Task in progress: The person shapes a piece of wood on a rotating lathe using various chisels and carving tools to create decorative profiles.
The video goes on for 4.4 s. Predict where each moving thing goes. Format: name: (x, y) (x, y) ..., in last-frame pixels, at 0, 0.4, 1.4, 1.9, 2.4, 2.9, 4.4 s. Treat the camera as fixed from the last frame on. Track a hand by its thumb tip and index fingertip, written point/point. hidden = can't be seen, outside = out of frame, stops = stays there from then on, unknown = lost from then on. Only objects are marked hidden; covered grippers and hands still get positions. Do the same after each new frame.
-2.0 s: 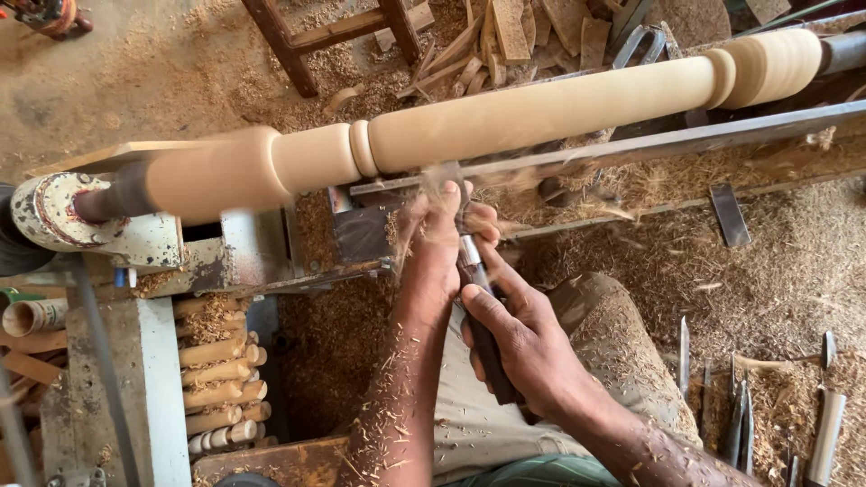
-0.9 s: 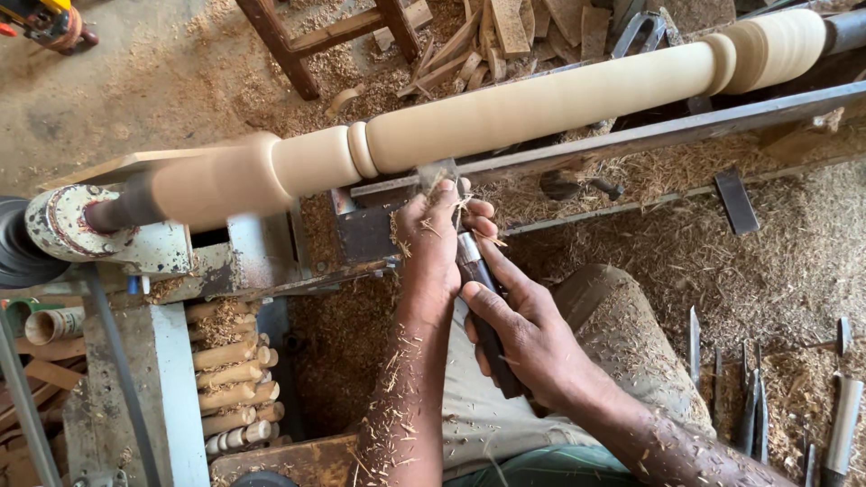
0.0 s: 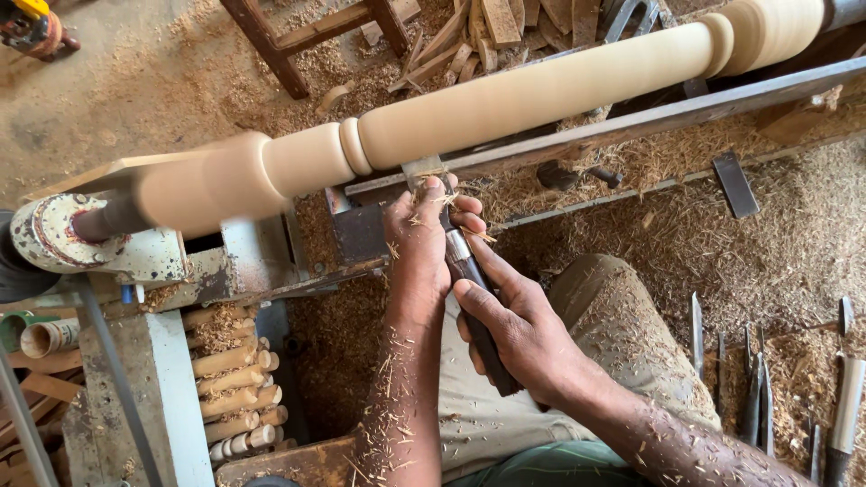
wide chisel with dark handle and silver ferrule: (465, 271) (480, 273) (527, 258) (554, 248) (582, 238) (594, 237) (514, 249)
left hand: (431, 177)/(452, 182) (446, 179)/(465, 183) (494, 162)/(509, 166) (514, 155)/(533, 158) (537, 141)/(556, 147) (553, 141)/(565, 146) (479, 156)/(492, 158)
right hand: (460, 287)/(464, 231) (478, 291)/(479, 230) (533, 276)/(527, 218) (571, 261)/(553, 207) (608, 252)/(584, 197) (618, 247)/(599, 189) (525, 266)/(522, 203)

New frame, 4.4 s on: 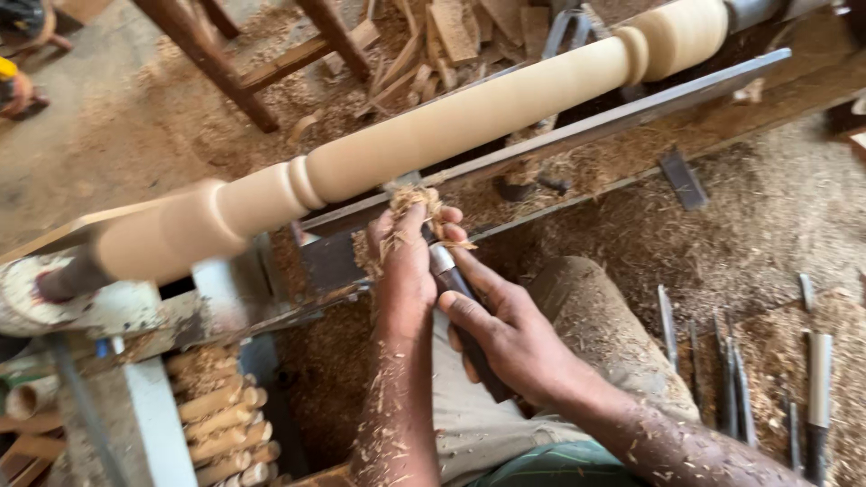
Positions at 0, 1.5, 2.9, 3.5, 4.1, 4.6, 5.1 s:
wide chisel with dark handle and silver ferrule: (451, 281) (455, 284) (463, 279) (461, 276) (459, 263) (449, 236) (566, 299)
left hand: (416, 199)/(429, 199) (419, 197)/(435, 201) (434, 205)/(448, 200) (435, 188)/(443, 187) (431, 178)/(443, 181) (423, 155)/(434, 162) (357, 167)/(324, 118)
right hand: (446, 299)/(449, 240) (447, 300)/(451, 244) (452, 299)/(454, 235) (447, 293)/(453, 233) (448, 286)/(451, 228) (437, 257)/(437, 201) (591, 310)/(538, 278)

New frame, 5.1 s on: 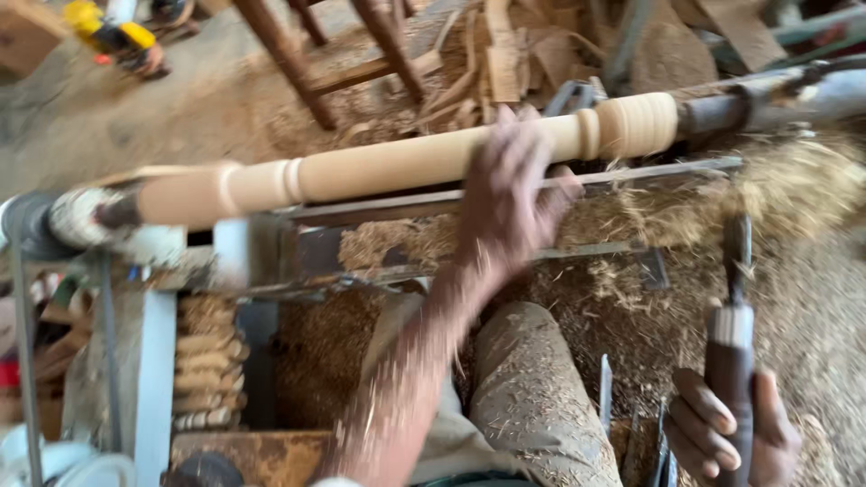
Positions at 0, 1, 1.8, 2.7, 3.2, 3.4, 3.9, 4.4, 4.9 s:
wide chisel with dark handle and silver ferrule: (731, 354) (435, 321) (420, 311) (421, 311) (433, 311) (424, 312) (405, 315) (425, 313) (446, 312)
left hand: (574, 182)/(542, 134) (413, 225)/(439, 228) (406, 221)/(428, 229) (410, 222)/(431, 232) (422, 220)/(446, 231) (415, 223)/(435, 230) (397, 226)/(416, 232) (415, 226)/(435, 232) (431, 221)/(452, 226)
right hand: (759, 371)/(702, 327) (420, 339)/(435, 284) (398, 324)/(418, 275) (398, 324)/(421, 276) (408, 322)/(429, 274) (399, 323)/(421, 275) (379, 327)/(405, 280) (404, 324)/(424, 275) (424, 325)/(446, 280)

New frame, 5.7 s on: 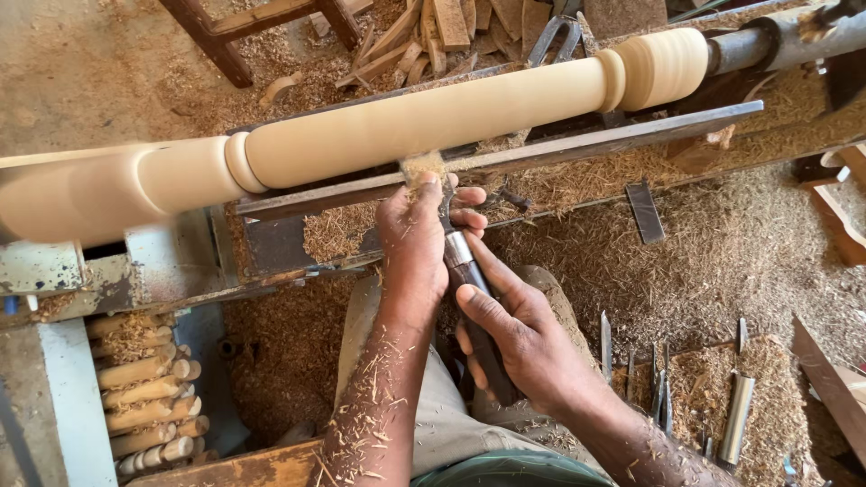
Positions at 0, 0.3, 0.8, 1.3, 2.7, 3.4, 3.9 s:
wide chisel with dark handle and silver ferrule: (465, 273) (450, 277) (467, 271) (513, 260) (554, 248) (585, 239) (596, 236)
left hand: (427, 172)/(452, 179) (415, 174)/(439, 181) (430, 170)/(453, 179) (475, 157)/(496, 168) (515, 147)/(533, 159) (548, 142)/(560, 148) (562, 142)/(581, 154)
right hand: (464, 294)/(469, 236) (448, 295)/(454, 239) (466, 292)/(469, 233) (519, 275)/(510, 221) (563, 260)/(553, 211) (598, 249)/(584, 198) (612, 245)/(596, 198)

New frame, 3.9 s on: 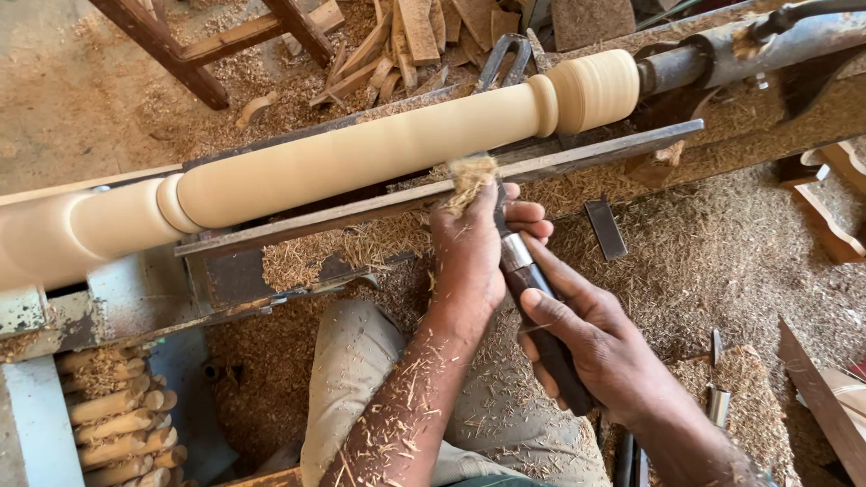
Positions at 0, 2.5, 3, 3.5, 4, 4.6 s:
wide chisel with dark handle and silver ferrule: (524, 277) outside outside stops
flat chisel with light brown handle and blue collar: hidden hidden outside (632, 270) (649, 201) (654, 177)
right hand: (531, 292)/(525, 236) outside outside (634, 306)/(656, 239) (679, 233)/(653, 175) (686, 213)/(658, 163)

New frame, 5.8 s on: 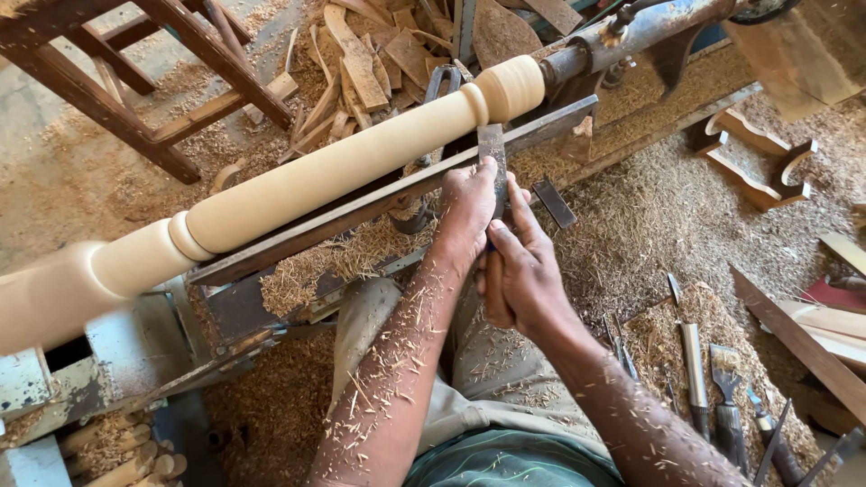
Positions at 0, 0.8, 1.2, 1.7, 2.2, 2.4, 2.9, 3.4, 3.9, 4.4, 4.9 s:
flat chisel with light brown handle and blue collar: (494, 223) (464, 223) (448, 218) (441, 215) (462, 221) (475, 225) (516, 214) (575, 154) (556, 178) (505, 213) (488, 215)
left hand: (490, 155)/(505, 173) (482, 157)/(492, 182) (472, 160)/(479, 186) (466, 164)/(470, 192) (479, 175)/(479, 203) (489, 179)/(488, 209) (496, 164)/(505, 186) (522, 139)/(534, 155) (509, 150)/(518, 166) (486, 157)/(491, 172) (483, 155)/(488, 157)
right hand: (494, 224)/(507, 176) (459, 224)/(487, 186) (434, 209)/(464, 171) (421, 202)/(451, 170) (451, 216)/(483, 180) (469, 222)/(494, 182) (525, 223)/(521, 177) (605, 157)/(558, 136) (580, 190)/(549, 157) (512, 228)/(518, 184) (487, 226)/(508, 181)

